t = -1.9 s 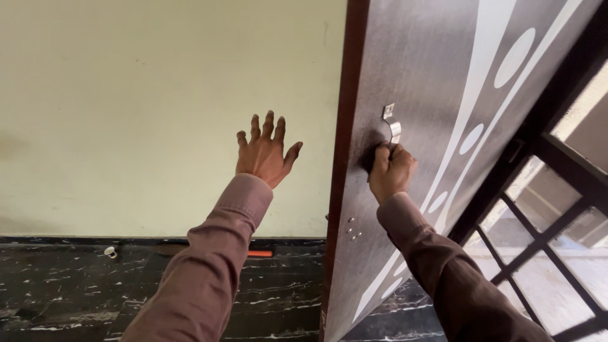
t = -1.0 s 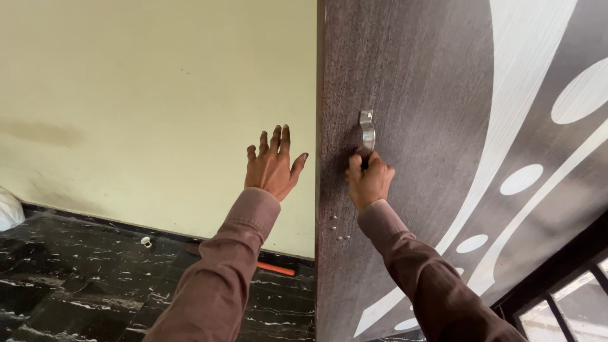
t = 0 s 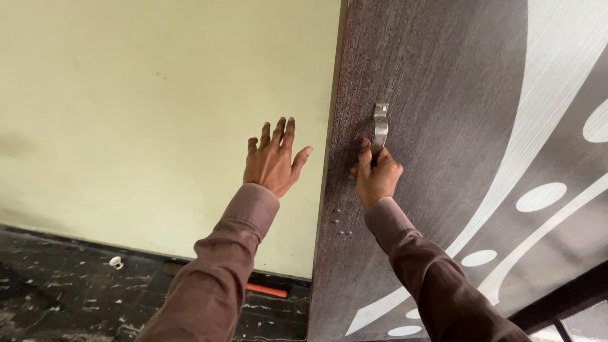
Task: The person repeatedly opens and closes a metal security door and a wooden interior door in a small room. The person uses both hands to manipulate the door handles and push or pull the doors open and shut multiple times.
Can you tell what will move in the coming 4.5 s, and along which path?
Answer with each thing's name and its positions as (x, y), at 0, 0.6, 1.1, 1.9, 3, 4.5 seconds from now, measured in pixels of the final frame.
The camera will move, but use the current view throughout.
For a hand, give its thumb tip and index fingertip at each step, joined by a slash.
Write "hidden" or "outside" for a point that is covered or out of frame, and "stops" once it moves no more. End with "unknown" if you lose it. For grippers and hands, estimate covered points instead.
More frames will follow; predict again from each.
brown wooden door with white pattern: (461, 171) (485, 177) (508, 174) (493, 178) (460, 202) (517, 265)
left hand: (308, 148)/(289, 121) (333, 151)/(315, 123) (354, 146)/(336, 116) (326, 139)/(304, 105) (305, 150)/(273, 114) (319, 175)/(308, 143)
right hand: (363, 142)/(359, 158) (398, 142)/(392, 159) (418, 141)/(412, 156) (386, 158)/(383, 173) (355, 169)/(353, 184) (392, 197)/(403, 204)

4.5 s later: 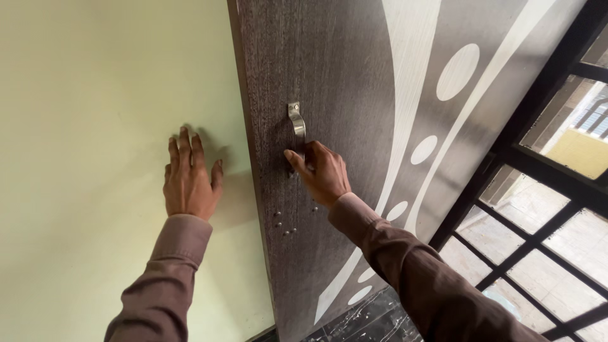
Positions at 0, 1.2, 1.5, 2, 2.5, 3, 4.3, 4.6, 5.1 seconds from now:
left hand: (218, 161)/(193, 134) (384, 198)/(374, 173) (421, 202)/(412, 171) (463, 182)/(460, 151) (496, 171)/(497, 141) (571, 197)/(578, 165) outside outside unknown
right hand: (289, 153)/(301, 157) (407, 194)/(423, 174) (446, 202)/(464, 183) (484, 196)/(511, 178) (515, 186)/(551, 174) (593, 215)/outside outside unknown

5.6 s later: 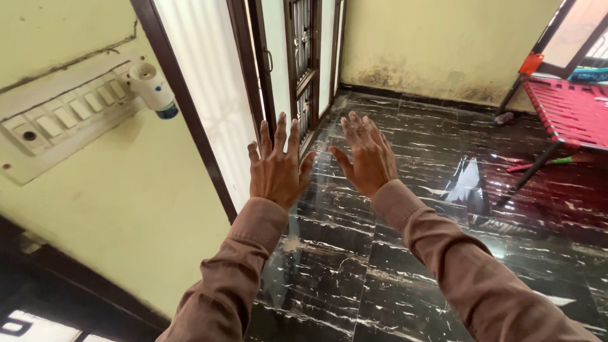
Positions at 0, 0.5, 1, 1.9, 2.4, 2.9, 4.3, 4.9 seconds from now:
left hand: (313, 154)/(294, 123) (310, 149)/(288, 126) (308, 148)/(286, 123) (299, 146)/(279, 122) (281, 154)/(260, 132) (258, 160)/(234, 140) (199, 171)/(166, 158) (169, 170)/(142, 155)
right hand: (332, 149)/(346, 119) (333, 152)/(346, 123) (329, 148)/(341, 120) (322, 141)/(335, 110) (301, 147)/(312, 121) (282, 148)/(289, 117) (223, 158)/(226, 135) (190, 150)/(195, 137)

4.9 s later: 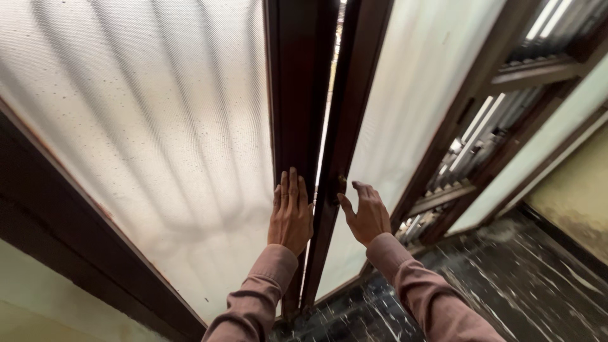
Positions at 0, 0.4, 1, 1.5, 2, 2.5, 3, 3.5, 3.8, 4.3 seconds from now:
frosted glass window panel with dark frame: (409, 123) (409, 109) (375, 105) (376, 100) (378, 100) (377, 104) (380, 108) (367, 114) (365, 123) (379, 129)
left hand: (311, 202)/(299, 177) (294, 194)/(283, 171) (272, 196)/(256, 177) (272, 197)/(254, 181) (273, 199)/(256, 182) (272, 200)/(253, 184) (273, 196)/(256, 177) (265, 191)/(244, 168) (252, 193)/(240, 164) (256, 198)/(243, 172)
right hand: (340, 194)/(354, 182) (326, 182)/(332, 182) (299, 192)/(301, 206) (301, 193)/(300, 202) (304, 194)/(302, 201) (302, 193)/(300, 199) (304, 194)/(302, 204) (298, 201)/(298, 213) (300, 206)/(298, 213) (318, 207)/(315, 210)

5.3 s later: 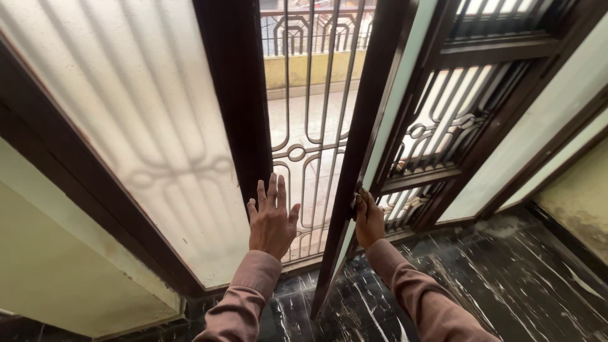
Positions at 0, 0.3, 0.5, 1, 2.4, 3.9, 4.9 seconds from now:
frosted glass window panel with dark frame: (380, 138) (396, 146) (405, 147) (410, 144) (410, 143) (503, 111) (448, 117)
left hand: (299, 205)/(280, 178) (315, 209)/(296, 183) (323, 213)/(307, 188) (358, 217)/(342, 188) (420, 216)/(413, 188) (560, 213)/(525, 180) (516, 185)/(488, 161)
right hand: (358, 196)/(354, 190) (383, 203)/(374, 199) (393, 206)/(385, 200) (408, 214)/(399, 204) (471, 262)/(488, 233) (569, 237)/(594, 215) (579, 217)/(592, 199)

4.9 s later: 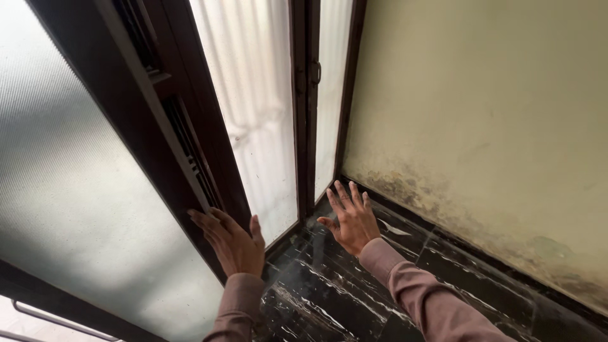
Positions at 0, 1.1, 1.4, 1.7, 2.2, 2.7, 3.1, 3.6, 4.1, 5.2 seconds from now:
frosted glass window panel with dark frame: (85, 199) outside stops
frosted glass window panel with dark frame: (331, 90) (331, 90) (331, 90) (331, 90) (331, 90) (331, 90) (331, 90) (331, 90) (331, 90) (226, 74)
frosted glass window panel with dark frame: (255, 114) (255, 114) (255, 114) (255, 114) (255, 114) (255, 114) (255, 114) (255, 114) (255, 114) (53, 125)
left hand: (253, 216)/(209, 205) (324, 193)/(303, 171) (329, 188)/(307, 167) (325, 185)/(305, 169) (291, 179)/(270, 159) (255, 180)/(234, 164) (225, 176)/(201, 163) (214, 164)/(186, 153) (197, 148)/(170, 143) (172, 166)/(174, 172)
right hand: (319, 220)/(330, 190) (341, 197)/(349, 168) (342, 195)/(352, 166) (335, 190)/(345, 169) (306, 179)/(315, 151) (270, 181)/(276, 157) (240, 173)/(244, 147) (225, 158)/(227, 128) (211, 133)/(218, 119) (203, 153)/(205, 162)

